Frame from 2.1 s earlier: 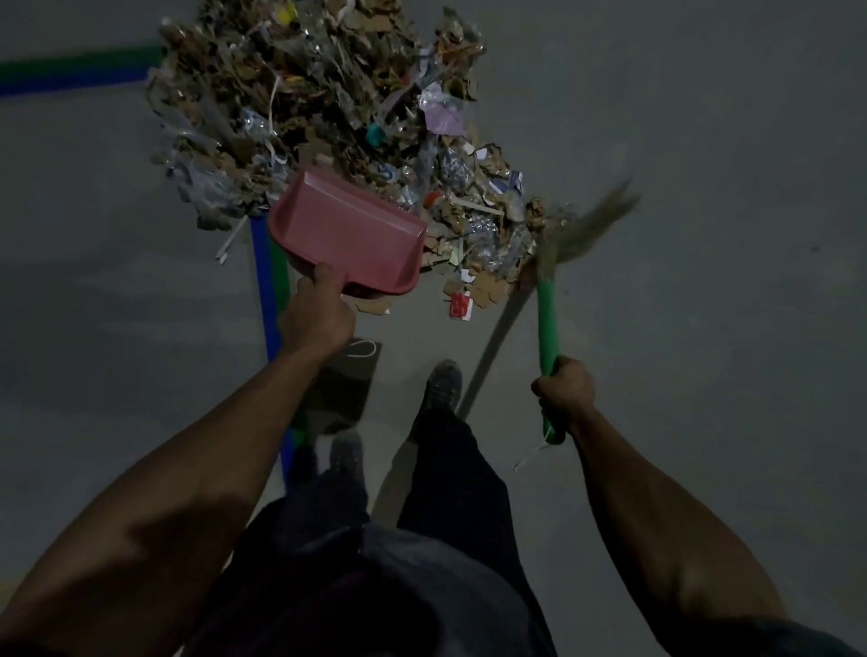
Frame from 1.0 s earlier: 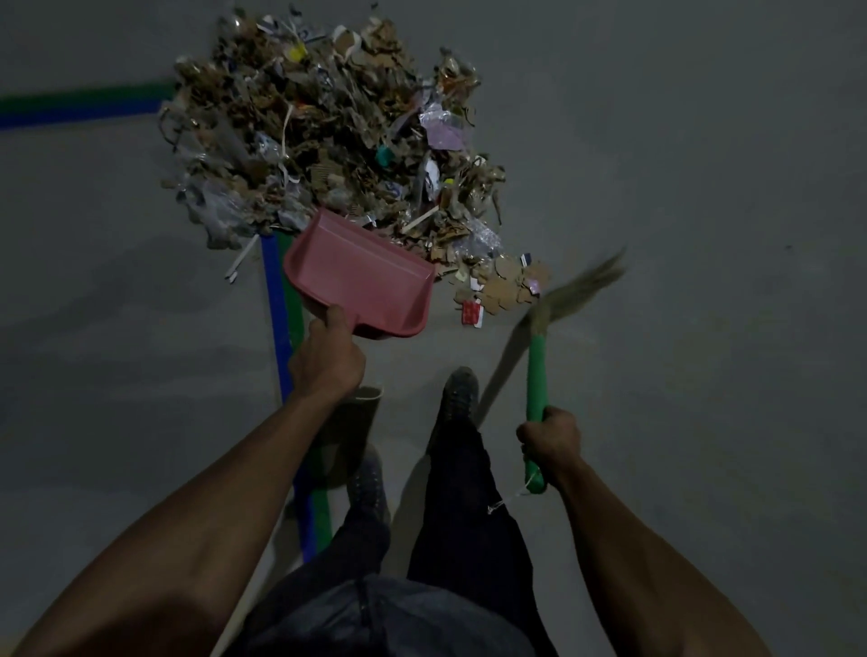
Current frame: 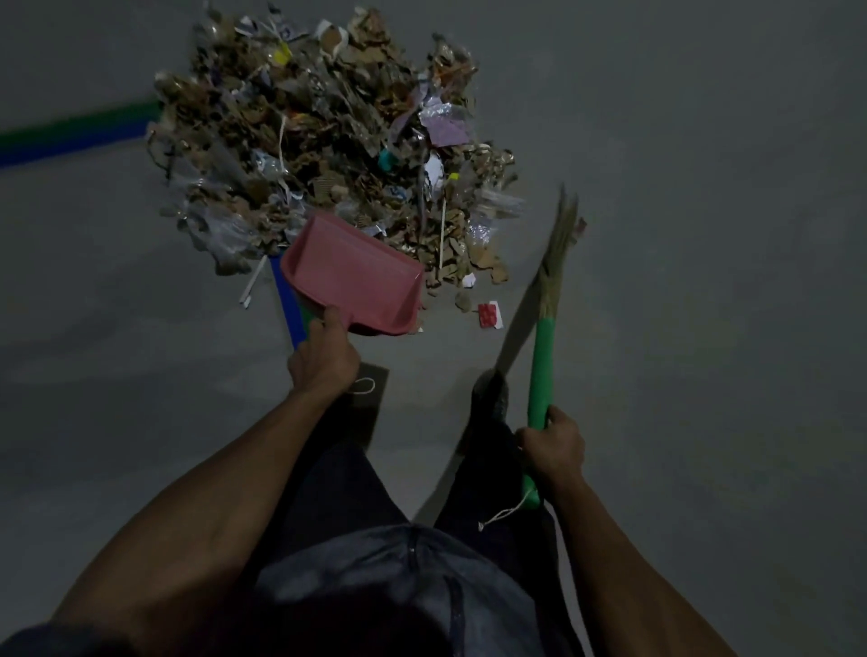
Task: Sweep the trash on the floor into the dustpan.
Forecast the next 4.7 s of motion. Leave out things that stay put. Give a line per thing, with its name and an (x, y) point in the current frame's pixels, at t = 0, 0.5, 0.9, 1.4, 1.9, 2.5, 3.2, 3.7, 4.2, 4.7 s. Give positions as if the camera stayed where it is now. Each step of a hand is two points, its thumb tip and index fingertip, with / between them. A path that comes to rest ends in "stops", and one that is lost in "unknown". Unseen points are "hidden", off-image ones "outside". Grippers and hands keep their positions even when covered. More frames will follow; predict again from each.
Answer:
pink plastic dustpan: (355, 275) (270, 266) (264, 266) (257, 261) (235, 259) (97, 351) outside outside outside outside
straw broom with green handle: (545, 325) (389, 311) (428, 327) (405, 260) (346, 225) (213, 381) outside outside outside outside
left hand: (337, 339)/(334, 321) (242, 327)/(245, 310) (235, 329)/(238, 308) (227, 318)/(235, 298) (210, 314)/(215, 298) (82, 422)/(90, 395) outside outside outside outside
right hand: (523, 430)/(530, 425) (360, 423)/(371, 406) (370, 466)/(389, 448) (387, 350)/(397, 341) (351, 320)/(359, 309) (208, 517)/(242, 478) outside outside outside outside

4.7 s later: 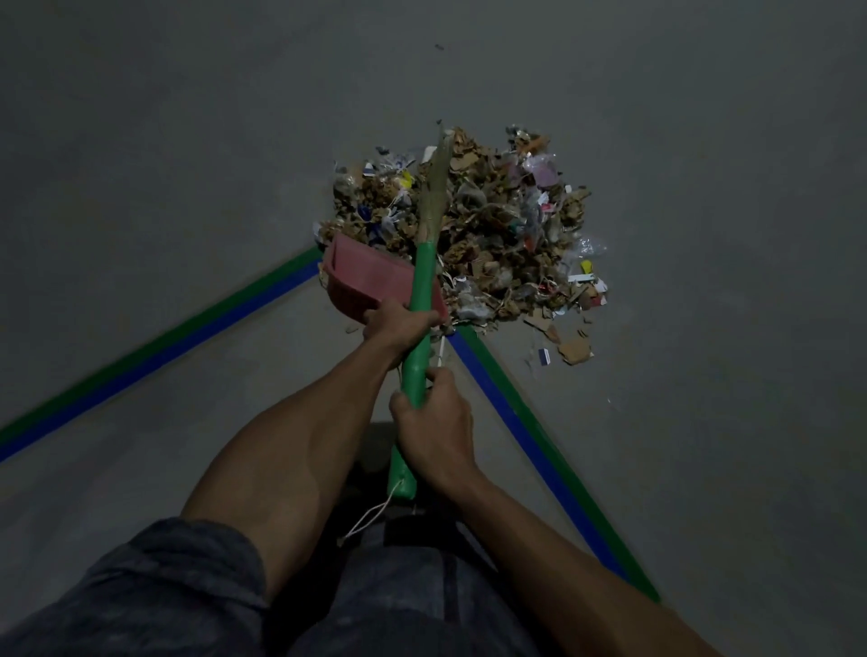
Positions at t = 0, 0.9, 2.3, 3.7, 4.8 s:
pink plastic dustpan: (375, 282) (403, 264) (236, 301) (333, 289) (345, 276)
straw broom with green handle: (425, 257) (455, 279) (405, 331) (419, 269) (465, 277)
pile of cardboard and plastic scraps: (467, 230) (467, 230) (467, 230) (467, 230) (447, 235)
left hand: (440, 316)/(410, 320) (416, 362)/(405, 342) (219, 340)/(211, 341) (312, 311)/(311, 308) (318, 285)/(317, 284)
right hand: (394, 391)/(413, 379) (451, 259)/(455, 267) (389, 335)/(410, 337) (410, 270)/(424, 260) (459, 287)/(469, 276)

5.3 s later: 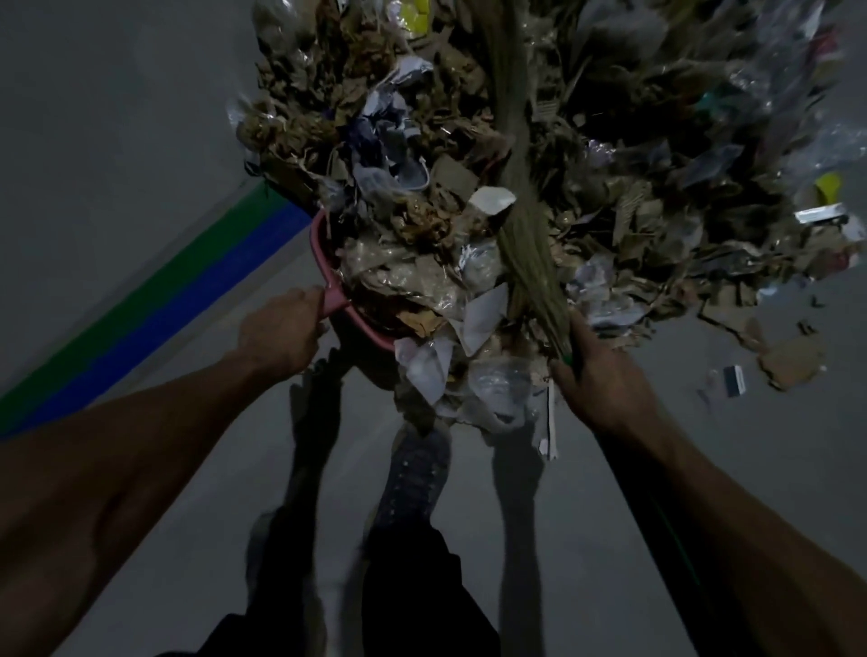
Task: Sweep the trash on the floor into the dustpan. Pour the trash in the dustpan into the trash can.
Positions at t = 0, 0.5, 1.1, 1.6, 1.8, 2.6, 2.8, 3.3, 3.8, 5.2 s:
pink plastic dustpan: (373, 287) (364, 299) (363, 310) (375, 310) (383, 309) hidden hidden hidden hidden hidden
straw broom with green handle: (564, 345) (571, 376) (561, 395) (500, 420) (523, 435) hidden hidden hidden hidden hidden
pile of cardboard and plastic scraps: (555, 156) (550, 178) (573, 191) (640, 170) (640, 170) (640, 170) (640, 170) (640, 170) (640, 170) hidden
clump of crumpled paper and plastic: (413, 244) (412, 260) (403, 267) (387, 267) (401, 260) hidden hidden hidden hidden hidden
left hand: (322, 316)/(320, 313) (310, 331)/(297, 325) (318, 346)/(296, 340) (324, 348)/(303, 347) (329, 357)/(303, 361) unknown
right hand: (552, 358)/(566, 311) (558, 392)/(576, 354) (542, 397)/(574, 351) (484, 422)/(505, 376) (506, 444)/(538, 384) unknown

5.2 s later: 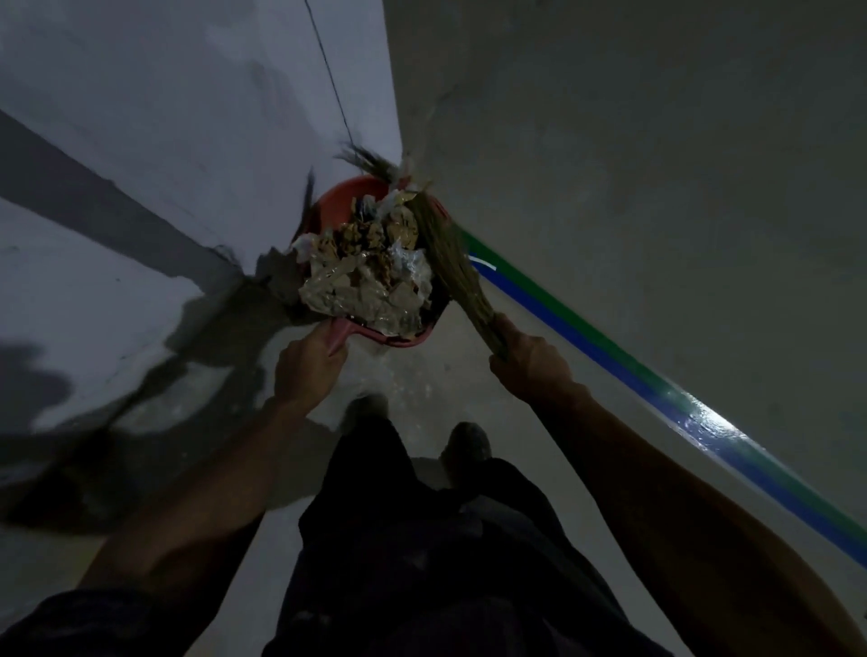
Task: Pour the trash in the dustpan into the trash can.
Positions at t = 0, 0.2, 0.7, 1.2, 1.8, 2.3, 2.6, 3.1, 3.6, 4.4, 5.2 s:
pink plastic dustpan: (379, 287) (357, 258) (343, 233) (339, 224) (331, 222) (382, 224) (451, 218) (482, 261) (485, 314) (473, 387) (478, 369)
straw broom with green handle: (496, 341) (456, 309) (405, 272) (409, 280) (402, 310) (437, 388) (436, 375) (414, 371) (459, 439) (506, 477) (460, 456)
clump of crumpled paper and plastic: (368, 268) (348, 236) (350, 211) hidden hidden hidden hidden hidden hidden hidden hidden
twisted wrapper scrap: hidden hidden hidden hidden hidden (430, 309) (430, 309) (473, 345) (516, 381) (517, 404) (472, 357)
left hand: (343, 351)/(336, 329) (322, 306)/(318, 287) (320, 242)/(320, 239) (331, 244)/(321, 245) (306, 245)/(300, 239) (346, 266)/(344, 252) (402, 265)/(393, 246) (444, 284)/(440, 270) (448, 325)/(453, 307) (441, 386)/(439, 379) (439, 376)/(434, 374)
right hand: (494, 353)/(502, 306) (451, 319)/(462, 280) (395, 283)/(413, 262) (402, 291)/(414, 279) (393, 316)/(410, 303) (426, 386)/(437, 381) (432, 366)/(438, 369) (409, 369)/(408, 375) (458, 432)/(462, 431) (504, 472)/(513, 473) (453, 456)/(477, 450)

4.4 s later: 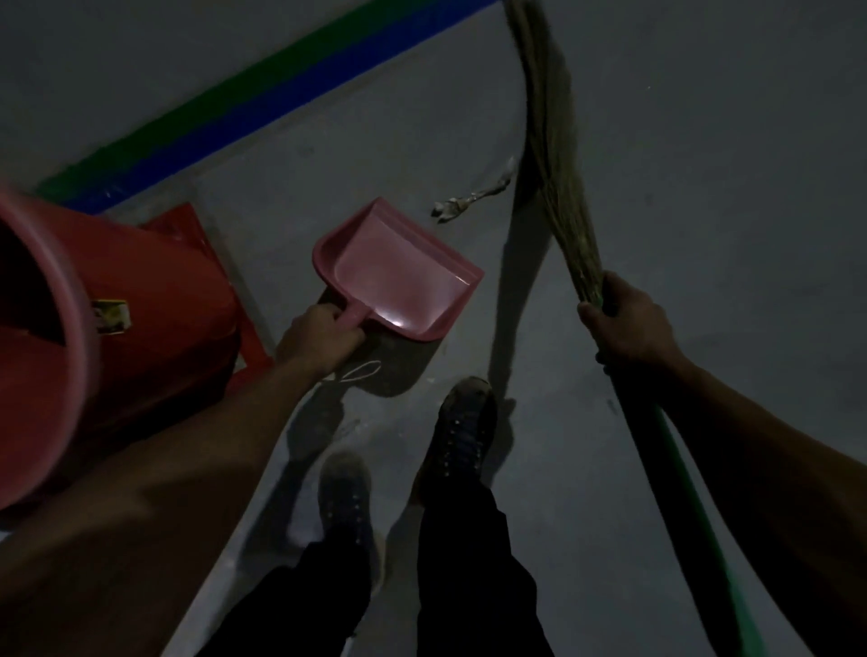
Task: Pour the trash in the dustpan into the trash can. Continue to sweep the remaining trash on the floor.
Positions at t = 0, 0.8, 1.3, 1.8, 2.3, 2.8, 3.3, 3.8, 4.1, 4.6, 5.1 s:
pink plastic dustpan: (397, 271) (350, 244) outside outside outside hidden hidden hidden hidden hidden hidden
straw broom with green handle: (593, 298) (509, 384) (281, 651) hidden hidden hidden hidden hidden hidden hidden hidden
twisted wrapper scrap: (470, 199) (319, 244) outside outside outside hidden hidden hidden hidden hidden hidden
left hand: (361, 335)/(350, 327) (327, 338)/(320, 344) outside outside outside unknown
right hand: (584, 298)/(592, 279) (500, 402)/(514, 339) outside/(264, 470) unknown

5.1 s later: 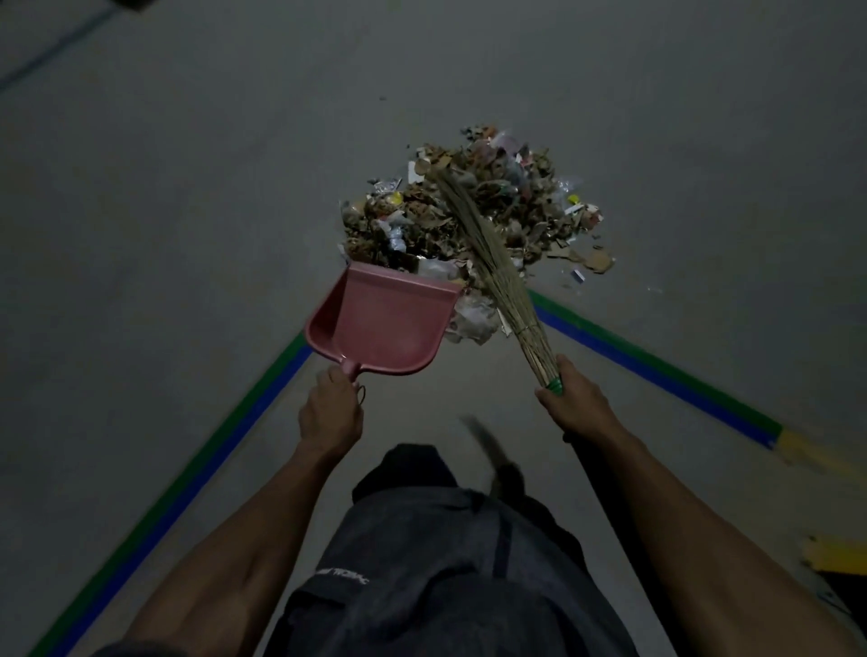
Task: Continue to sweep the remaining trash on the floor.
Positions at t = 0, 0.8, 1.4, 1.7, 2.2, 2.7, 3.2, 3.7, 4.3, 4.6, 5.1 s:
pink plastic dustpan: (383, 320) (406, 221) (419, 238) (437, 275) (436, 351) (439, 343) (444, 327) (461, 330) (461, 314) (460, 305) (456, 299)
straw broom with green handle: (553, 383) (558, 212) (540, 184) (537, 216) (525, 315) (523, 281) (562, 321) (551, 269) (559, 256) (537, 235) (518, 220)
pile of cardboard and plastic scraps: (471, 217) (471, 217) (471, 217) (471, 217) (471, 217) (487, 233) (489, 225) (497, 229) (481, 209) stops
left hand: (353, 390)/(338, 383) (415, 267)/(399, 250) (453, 269)/(441, 270) (475, 296)/(464, 303) (473, 377)/(452, 368) (465, 375)/(449, 363) (467, 365)/(454, 349) (480, 367)/(469, 351) (475, 348)/(464, 332) (471, 338)/(460, 320) (462, 326)/(447, 319)
right hand: (537, 386)/(560, 349) (552, 214)/(551, 201) (540, 190)/(535, 185) (536, 220)/(529, 215) (527, 322)/(528, 315) (522, 288)/(528, 285) (568, 326)/(566, 322) (552, 275)/(557, 269) (554, 260)/(547, 254) (530, 239)/(528, 229) (513, 229)/(514, 219)

